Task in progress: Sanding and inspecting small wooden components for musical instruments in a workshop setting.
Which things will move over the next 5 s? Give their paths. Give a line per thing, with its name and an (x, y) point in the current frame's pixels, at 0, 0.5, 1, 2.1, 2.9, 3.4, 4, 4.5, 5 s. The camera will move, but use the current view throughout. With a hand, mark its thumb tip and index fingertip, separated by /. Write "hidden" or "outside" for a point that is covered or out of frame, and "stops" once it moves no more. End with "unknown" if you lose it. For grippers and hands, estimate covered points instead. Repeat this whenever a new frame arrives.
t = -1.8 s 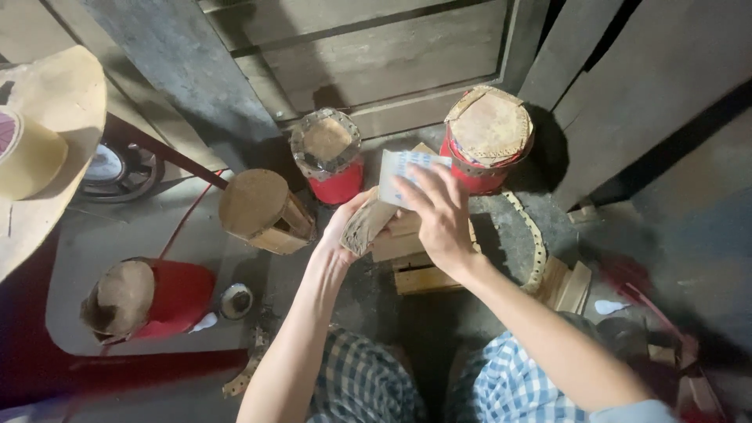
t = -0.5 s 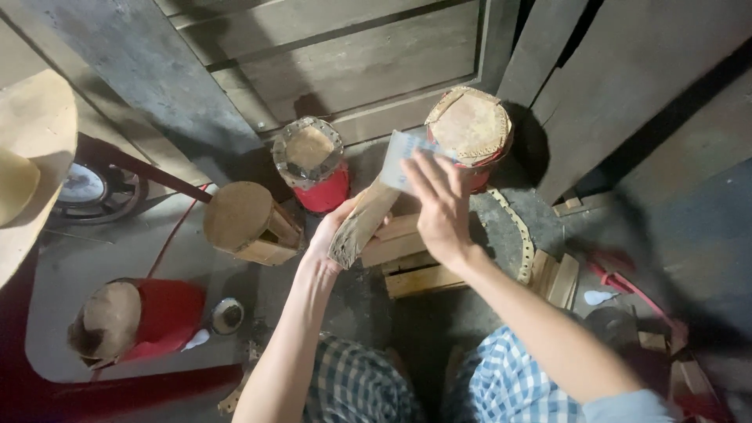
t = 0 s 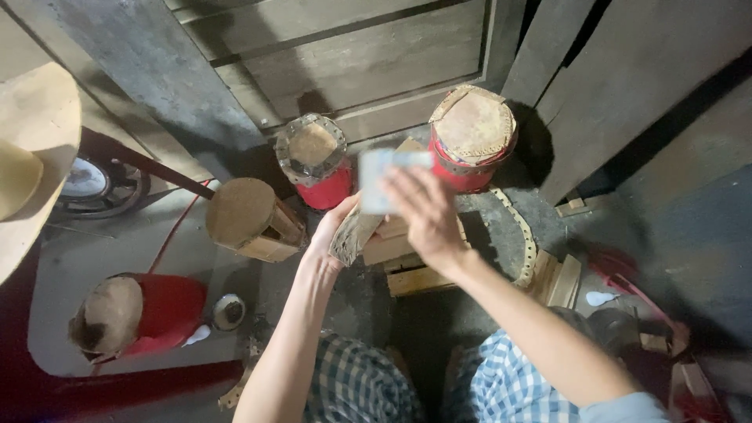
sandpaper piece with blue print: (395, 181) (379, 209) (401, 180) (477, 123) (369, 208) (441, 137) (404, 173) (377, 205) (380, 212)
left hand: (356, 195)/(370, 202) (364, 186)/(380, 194) (365, 190)/(382, 196) (370, 193)/(384, 194) (370, 200)/(378, 196) (372, 204)/(378, 191) (364, 193)/(376, 179) (357, 191)/(371, 189) (354, 197)/(365, 198)
right hand: (405, 193)/(375, 181) (397, 221)/(357, 219) (399, 199)/(378, 184) (477, 152)/(467, 125) (382, 219)/(352, 214) (447, 164)/(427, 138) (410, 188)/(386, 174) (384, 221)/(358, 215) (376, 230)/(345, 228)

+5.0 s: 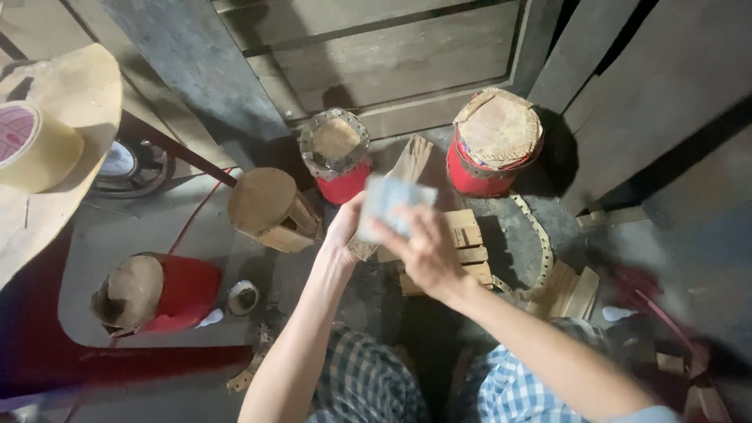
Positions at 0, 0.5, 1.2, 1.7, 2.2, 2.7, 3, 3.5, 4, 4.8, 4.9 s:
sandpaper piece with blue print: (397, 209) (428, 163) (434, 158) (422, 169) (404, 192) (428, 168) (428, 165) (465, 137) (413, 186) (420, 169) (370, 230)
left hand: (370, 193)/(381, 194) (385, 188)/(400, 186) (385, 191)/(400, 181) (378, 190)/(393, 189) (374, 196)/(385, 196) (377, 185)/(392, 184) (379, 190)/(390, 194) (386, 189)/(405, 183) (373, 194)/(385, 194) (378, 193)/(394, 193) (380, 198)/(393, 196)
right hand: (392, 226)/(362, 222) (429, 183)/(401, 169) (435, 182)/(408, 164) (426, 189)/(402, 183) (405, 213)/(376, 207) (428, 188)/(402, 170) (424, 184)/(402, 167) (469, 167)/(451, 132) (402, 208)/(382, 200) (426, 194)/(398, 182) (384, 243)/(347, 247)

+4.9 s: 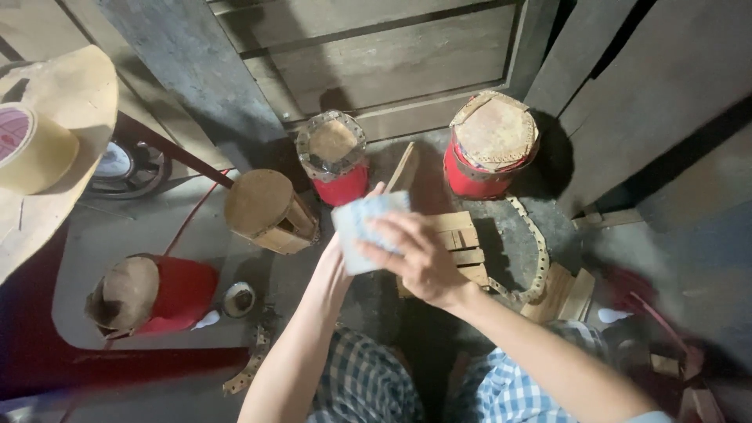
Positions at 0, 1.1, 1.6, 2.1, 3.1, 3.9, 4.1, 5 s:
wooden slat: (385, 202) (384, 208) (393, 210) (392, 206) (395, 211) (396, 206) (396, 213) (389, 211)
sandpaper piece with blue print: (371, 230) (371, 200) (409, 177) (397, 192) (405, 176) (389, 199) (418, 167) (405, 188)
left hand: (380, 199)/(393, 198) (387, 205)/(392, 203) (390, 199)/(395, 193) (391, 198)/(395, 197) (393, 200)/(398, 190) (394, 204)/(399, 199) (396, 200)/(401, 190) (386, 209)/(393, 200)
right hand: (385, 243)/(349, 247) (387, 214)/(353, 208) (423, 191)/(390, 179) (408, 209)/(374, 201) (420, 196)/(387, 181) (404, 212)/(370, 201) (430, 186)/(400, 167) (412, 204)/(381, 198)

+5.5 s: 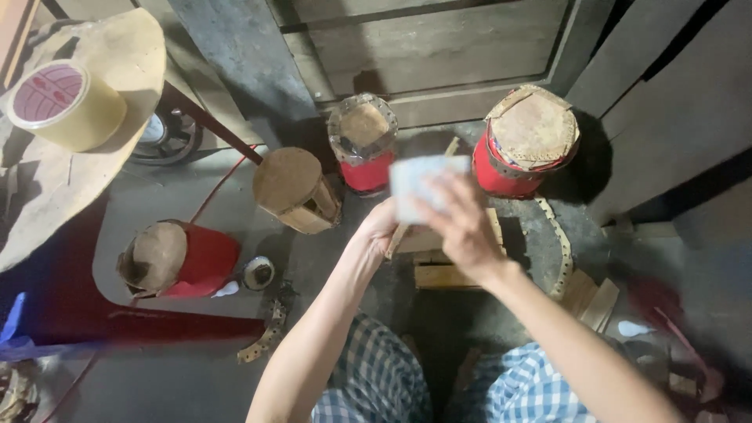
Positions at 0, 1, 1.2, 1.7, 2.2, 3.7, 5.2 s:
sandpaper piece with blue print: (429, 188) (421, 200) (463, 156) (418, 202) (461, 161) (445, 179) (448, 180)
left hand: (432, 190)/(440, 182) (429, 196)/(437, 189) (437, 190)/(448, 185) (430, 194)/(437, 188) (432, 192)/(437, 179) (405, 177)/(422, 189) (397, 177)/(410, 187)
right hand: (437, 205)/(408, 201) (427, 217)/(397, 205) (473, 180)/(450, 154) (435, 217)/(395, 202) (466, 180)/(445, 155) (442, 199)/(410, 188) (442, 201)/(414, 190)

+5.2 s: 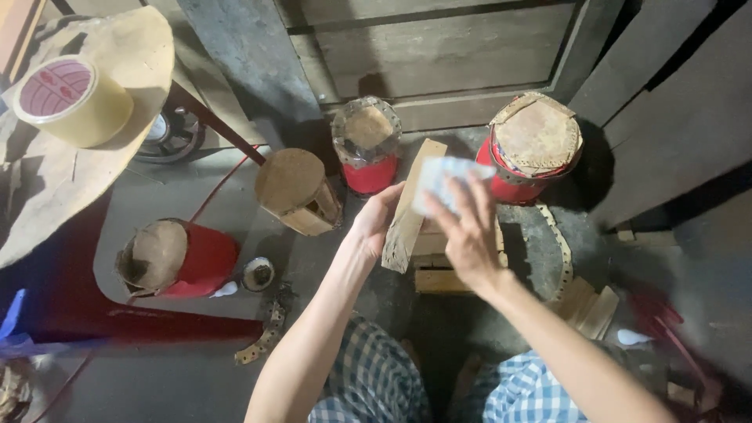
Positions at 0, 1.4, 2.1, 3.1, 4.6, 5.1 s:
wooden slat: (412, 206) (411, 204) (413, 208) (425, 221) (414, 217) (415, 216)
sandpaper piece with blue print: (451, 186) (425, 213) (429, 207) (511, 149) (465, 181) (449, 200)
left hand: (401, 181)/(413, 192) (398, 180)/(413, 191) (403, 183)/(415, 194) (416, 193)/(429, 204) (417, 186)/(432, 200) (412, 189)/(422, 198)
right hand: (445, 207)/(417, 195) (425, 231)/(395, 229) (430, 224)/(399, 222) (510, 175)/(490, 148) (456, 195)/(436, 177) (430, 224)/(423, 197)

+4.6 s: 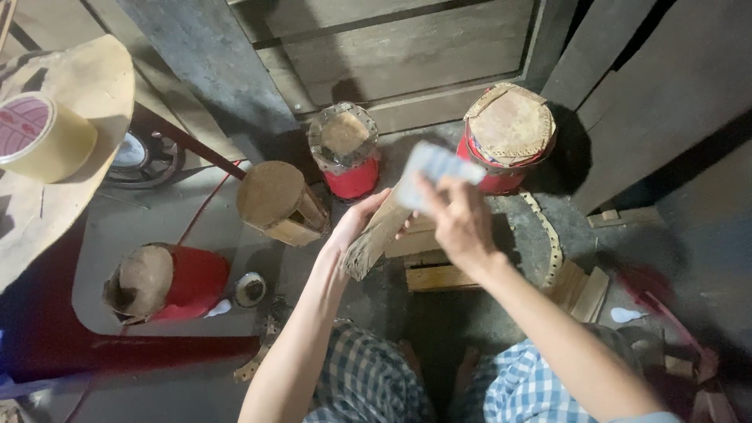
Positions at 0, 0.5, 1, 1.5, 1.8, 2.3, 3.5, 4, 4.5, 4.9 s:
wooden slat: (391, 217) (393, 216) (386, 213) (392, 209) (388, 215) (392, 216) (394, 215) (404, 219) (429, 209) (410, 212)
sandpaper piece with blue print: (437, 177) (423, 197) (416, 204) (399, 233) (421, 200) (412, 207) (503, 134) (490, 140) (494, 141) (485, 152)
left hand: (390, 186)/(407, 199) (387, 190)/(399, 198) (384, 188)/(392, 193) (386, 190)/(392, 201) (385, 190)/(393, 203) (383, 191)/(391, 201) (390, 179)/(413, 200) (396, 188)/(413, 200) (425, 182)/(441, 197) (408, 180)/(424, 193)
right hand: (430, 192)/(409, 176) (407, 223)/(397, 197) (406, 223)/(386, 204) (399, 246)/(366, 241) (421, 216)/(393, 202) (412, 222)/(386, 211) (509, 165)/(488, 136) (503, 166)/(490, 151) (499, 169)/(473, 140) (481, 176)/(450, 153)

